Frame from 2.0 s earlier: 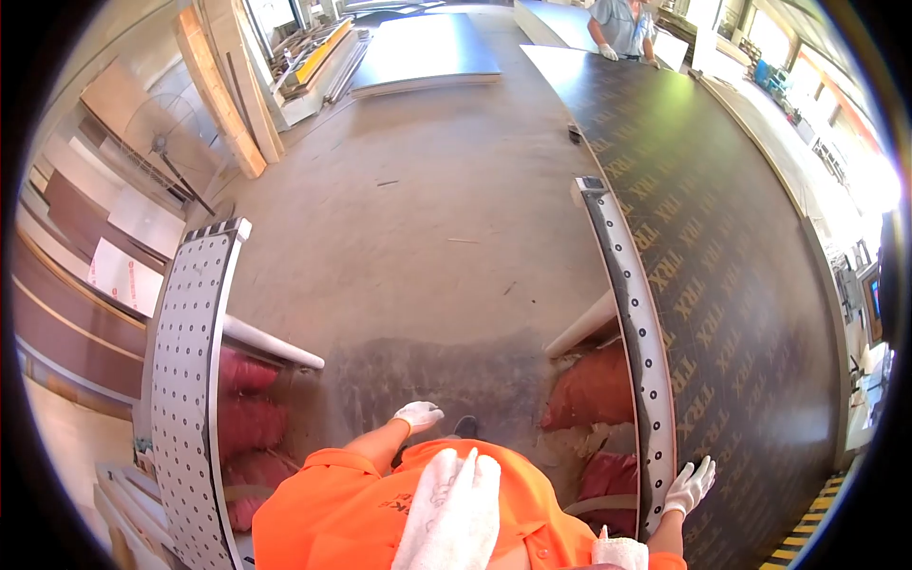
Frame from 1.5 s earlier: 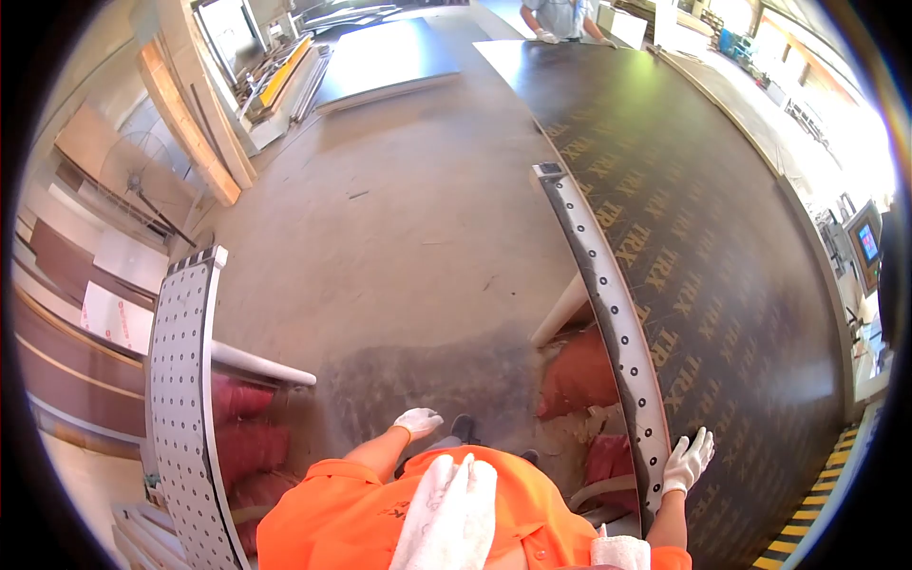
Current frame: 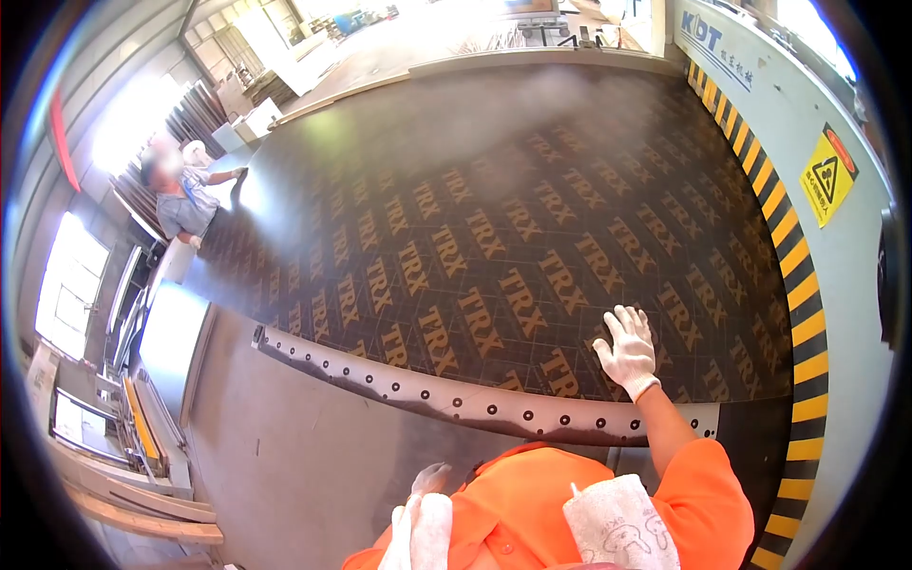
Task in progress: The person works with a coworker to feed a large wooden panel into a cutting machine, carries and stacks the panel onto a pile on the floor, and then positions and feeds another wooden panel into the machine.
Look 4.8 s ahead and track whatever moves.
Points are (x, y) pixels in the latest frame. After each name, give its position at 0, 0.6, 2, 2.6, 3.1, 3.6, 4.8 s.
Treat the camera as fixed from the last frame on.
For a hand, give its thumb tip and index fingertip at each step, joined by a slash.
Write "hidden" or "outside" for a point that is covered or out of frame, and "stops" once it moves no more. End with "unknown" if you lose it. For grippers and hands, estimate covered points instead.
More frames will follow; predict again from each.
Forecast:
large dark TRX plywood panel: (477, 214) (338, 244) (268, 392) (191, 360) (172, 330) (186, 293) (176, 286)
left hand: (447, 466)/(447, 465) (395, 462)/(394, 460) (542, 454)/(559, 441) (306, 445)/(314, 443) (224, 432)/(227, 430) (221, 414)/(228, 416) (228, 424)/(238, 432)
right hand: (600, 343)/(611, 315) (529, 367)/(540, 339) (625, 362)/(628, 348) (346, 379)/(343, 381) (252, 377)/(255, 378) (275, 293)/(276, 296) (306, 248)/(305, 257)

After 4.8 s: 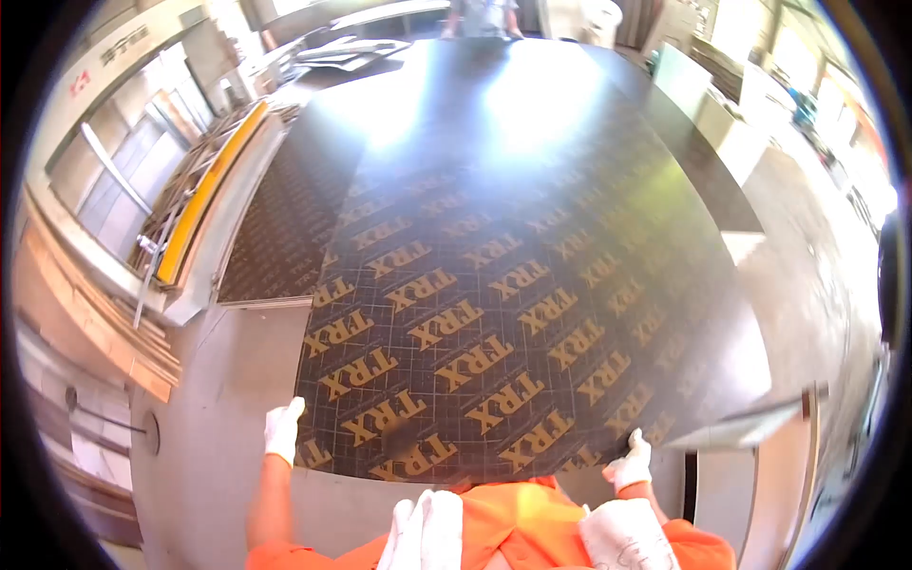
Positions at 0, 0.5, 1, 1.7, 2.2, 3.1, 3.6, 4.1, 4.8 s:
large dark TRX plywood panel: (499, 192) (605, 177) (540, 207) (455, 209) (455, 147) (431, 159) (565, 104) stops
left hand: (301, 402)/(301, 418) (320, 369)/(308, 392) (319, 358)/(294, 364) (288, 368)/(277, 365) (277, 378)/(269, 379) (274, 371)/(273, 379) (176, 524)/(178, 497) unknown
right hand: (638, 426)/(623, 423) (627, 418)/(628, 414) (514, 373)/(552, 360) (490, 396)/(520, 382) (489, 415)/(520, 401) (526, 421)/(519, 418) (221, 526)/(260, 532) (139, 531)/(162, 544) unknown

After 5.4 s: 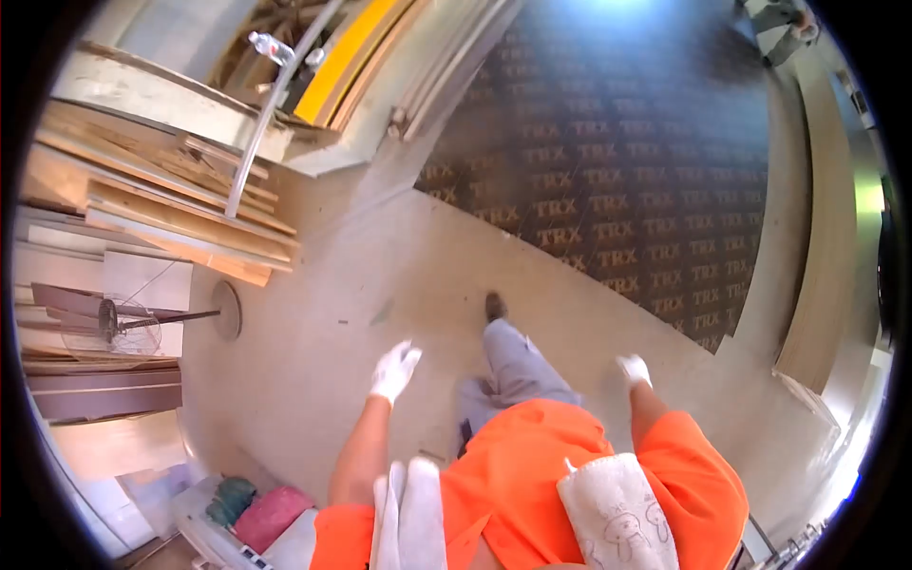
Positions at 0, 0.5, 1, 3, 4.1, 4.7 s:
large dark TRX plywood panel: (627, 142) (627, 142) (556, 107) (589, 175) (501, 405) (490, 415)
left hand: (417, 354)/(405, 342) (428, 145)/(417, 136) (450, 138)/(435, 138) (379, 197)/(369, 195) (362, 394)/(351, 383) (357, 389)/(346, 378)
right hand: (614, 359)/(615, 359) (509, 206)/(517, 211) (564, 200)/(557, 198) (481, 289)/(471, 285) (437, 461)/(433, 455) (437, 474)/(444, 479)

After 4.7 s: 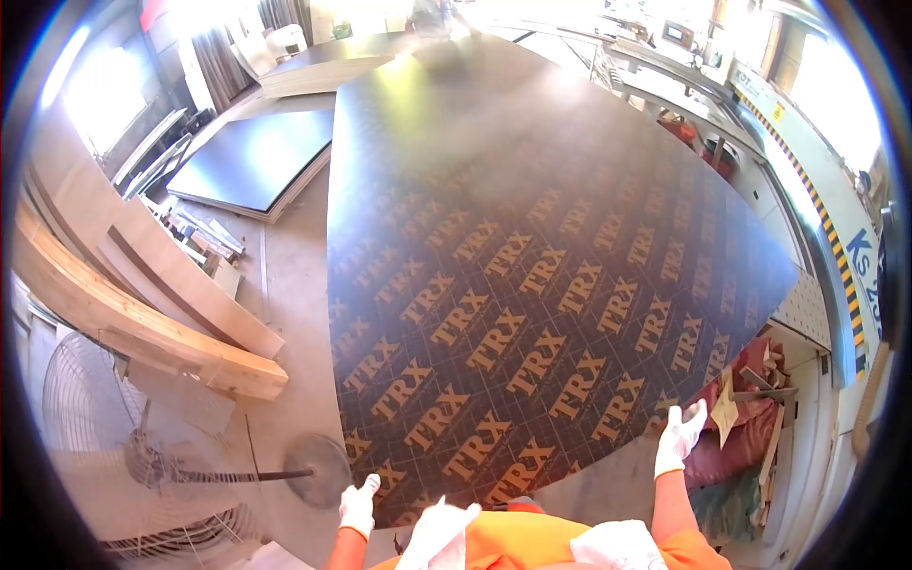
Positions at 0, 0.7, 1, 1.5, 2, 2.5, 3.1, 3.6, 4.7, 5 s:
large dark TRX plywood panel: (492, 207) (531, 233) (520, 235) (501, 231) (534, 213) (544, 200) (573, 199) (622, 207) (634, 335) (622, 322)
left hand: (375, 478)/(358, 490) (460, 532)/(431, 534) (430, 519)/(405, 524) (395, 493)/(391, 498) (462, 496)/(449, 504) (494, 480)/(446, 468) (529, 443)/(509, 416) (585, 471)/(560, 436) (574, 501)/(544, 466) (573, 494)/(544, 456)
right hand: (672, 412)/(692, 402) (696, 417)/(706, 403) (680, 427)/(692, 409) (638, 424)/(646, 410) (692, 406)/(698, 390) (711, 380)/(717, 366) (688, 380)/(705, 355) (719, 382)/(734, 358) (703, 412)/(713, 389) (698, 410)/(709, 386)

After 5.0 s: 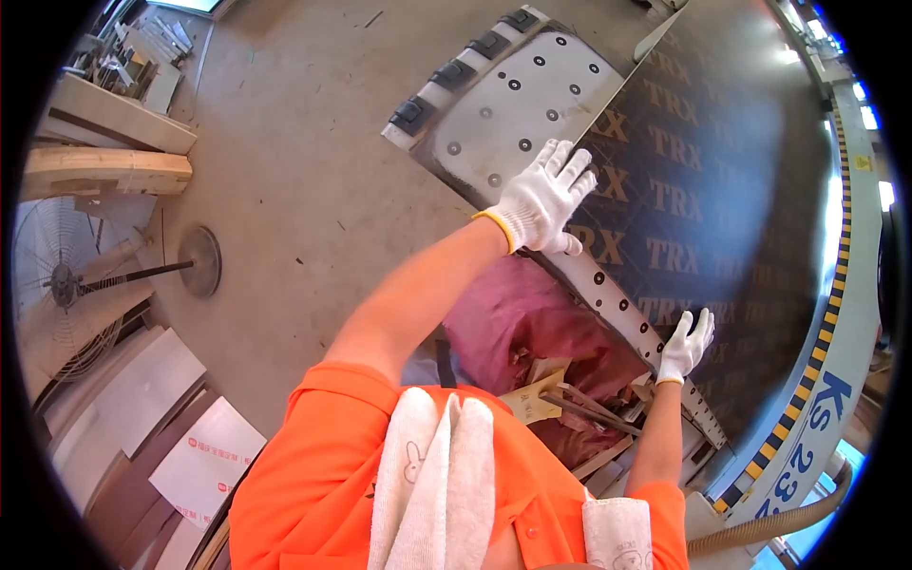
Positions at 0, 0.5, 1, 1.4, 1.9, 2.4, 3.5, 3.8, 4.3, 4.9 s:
large dark TRX plywood panel: (734, 150) (724, 134) (723, 124) (728, 123) (738, 127) (742, 127) (810, 202) (812, 219) (808, 225) (795, 145)

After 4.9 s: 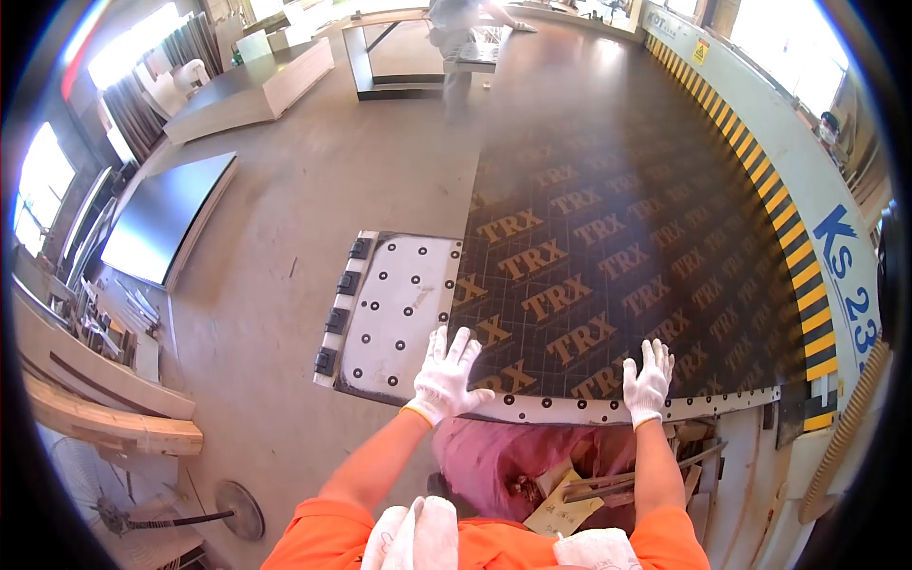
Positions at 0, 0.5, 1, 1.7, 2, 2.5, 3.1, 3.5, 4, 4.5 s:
large dark TRX plywood panel: (613, 171) (632, 186) (568, 161) (498, 105) (499, 82) (513, 67) (556, 72) (562, 52) (574, 63) (572, 63)
left hand: (488, 396)/(475, 343) (451, 475)/(438, 439) (307, 530)/(308, 532) (229, 386)/(234, 392) (227, 304)/(229, 312) (284, 208)/(284, 214) (461, 72)/(466, 66) (544, 71)/(547, 66) (578, 71)/(579, 67) (567, 71)/(569, 67)
right hand: (633, 362)/(650, 344) (642, 377)/(661, 358) (480, 331)/(512, 308) (455, 255)/(493, 242) (456, 197)/(493, 185) (477, 173)/(505, 172) (570, 129)/(593, 138) (608, 86)/(614, 92) (621, 86)/(614, 84) (588, 77)/(578, 70)

